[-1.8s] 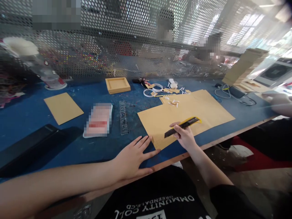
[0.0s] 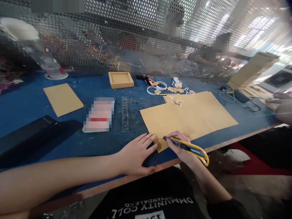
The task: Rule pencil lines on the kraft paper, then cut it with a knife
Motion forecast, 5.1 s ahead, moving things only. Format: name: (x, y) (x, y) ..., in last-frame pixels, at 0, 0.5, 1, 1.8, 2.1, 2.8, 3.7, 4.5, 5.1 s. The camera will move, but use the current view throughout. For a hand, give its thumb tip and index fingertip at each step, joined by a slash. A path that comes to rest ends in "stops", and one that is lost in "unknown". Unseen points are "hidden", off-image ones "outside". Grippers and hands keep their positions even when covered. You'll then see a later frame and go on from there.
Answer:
yellow utility knife: (187, 147) (186, 147) (185, 152) (188, 153) (188, 153) (189, 144) (190, 146) (192, 146) (195, 148)
right hand: (168, 139)/(168, 139) (168, 140)/(167, 140) (168, 142)/(167, 142) (169, 143)/(169, 143) (169, 143)/(168, 144) (171, 144)/(168, 142) (172, 145)/(169, 144) (172, 145)/(172, 146) (174, 141)/(173, 139)

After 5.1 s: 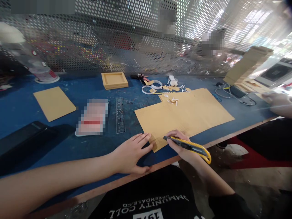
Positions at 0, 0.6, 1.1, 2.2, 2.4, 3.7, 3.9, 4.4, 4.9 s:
yellow utility knife: (189, 146) (188, 154) (187, 158) (182, 130) (179, 126) (171, 126) stops
left hand: (147, 169)/(153, 146) (147, 169)/(154, 145) (148, 169)/(154, 144) (149, 170)/(159, 151) stops
right hand: (169, 140)/(167, 138) (167, 144)/(166, 144) (167, 146)/(166, 146) (173, 141)/(170, 136) (171, 140)/(170, 139) (164, 142)/(165, 139) stops

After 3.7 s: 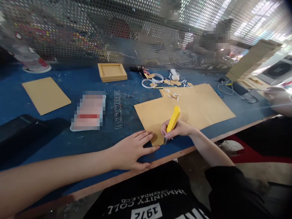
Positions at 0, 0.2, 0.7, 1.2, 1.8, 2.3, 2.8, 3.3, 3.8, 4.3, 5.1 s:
yellow utility knife: (172, 122) (172, 122) (172, 121) (173, 120) (173, 119) (173, 118) (177, 117) (175, 118) (173, 117) (173, 117) (174, 115)
left hand: (149, 165)/(160, 148) (148, 165)/(160, 148) (148, 165)/(160, 148) (149, 165)/(160, 148) (149, 164)/(160, 148) (149, 165)/(160, 149) (150, 146)/(153, 138) (151, 149)/(152, 147) (153, 148)/(153, 146) (157, 145)/(154, 148) (158, 134)/(161, 127)
right hand: (165, 138)/(166, 135) (165, 137)/(166, 135) (165, 137)/(166, 134) (165, 136)/(166, 133) (165, 135)/(166, 132) (165, 133)/(167, 131) (173, 120)/(175, 126) (171, 118)/(173, 125) (169, 119)/(171, 124) (169, 120)/(171, 124) (166, 120)/(169, 121)

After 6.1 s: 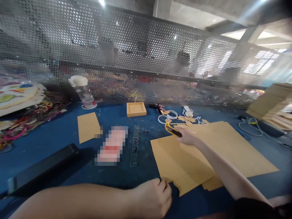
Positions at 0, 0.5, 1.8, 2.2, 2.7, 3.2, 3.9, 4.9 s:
yellow utility knife: (173, 130) (163, 136) (195, 139) (203, 156) (201, 158) (201, 159) (205, 168) (207, 168)
kraft paper sheet with pencil lines: (177, 159) (178, 160) (157, 143) stops
left hand: (168, 203)/(167, 194) (166, 199)/(166, 194) (170, 203)/(173, 174) (175, 191)/(175, 170) (174, 187)/(175, 166) (174, 183)/(175, 165) (171, 176)/(175, 164) (172, 176)/(175, 164)
right hand: (177, 138)/(174, 135) (172, 142)/(169, 141) (185, 150)/(187, 153) (187, 156)/(183, 156) (186, 160)/(182, 155) (184, 161)/(180, 156) (185, 163)/(180, 161) (186, 166)/(181, 163)

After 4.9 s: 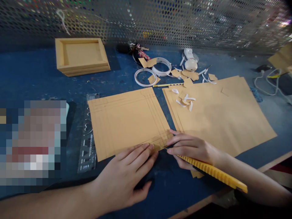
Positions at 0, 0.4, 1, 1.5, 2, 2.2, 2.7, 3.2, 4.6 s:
yellow utility knife: (209, 170) (213, 171) (210, 166) (201, 173) (199, 176) (199, 175) (195, 187) (192, 189) (207, 153)
right hand: (175, 157)/(168, 155) (178, 156)/(170, 157) (172, 150)/(170, 143) (168, 151)/(167, 148) (168, 151)/(166, 147) (168, 151)/(165, 147) (167, 152)/(163, 150) (167, 155)/(160, 153) (177, 148)/(176, 140)

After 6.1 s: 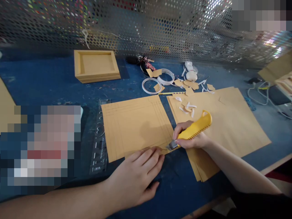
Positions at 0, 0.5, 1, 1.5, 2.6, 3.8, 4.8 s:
yellow utility knife: (192, 130) (190, 128) (190, 126) (191, 125) (199, 122) (206, 145) (204, 160)
right hand: (174, 142)/(176, 140) (173, 139)/(175, 140) (173, 138)/(176, 137) (173, 134)/(177, 134) (189, 117)/(188, 123) (175, 141)/(179, 137) (174, 144)/(172, 142)

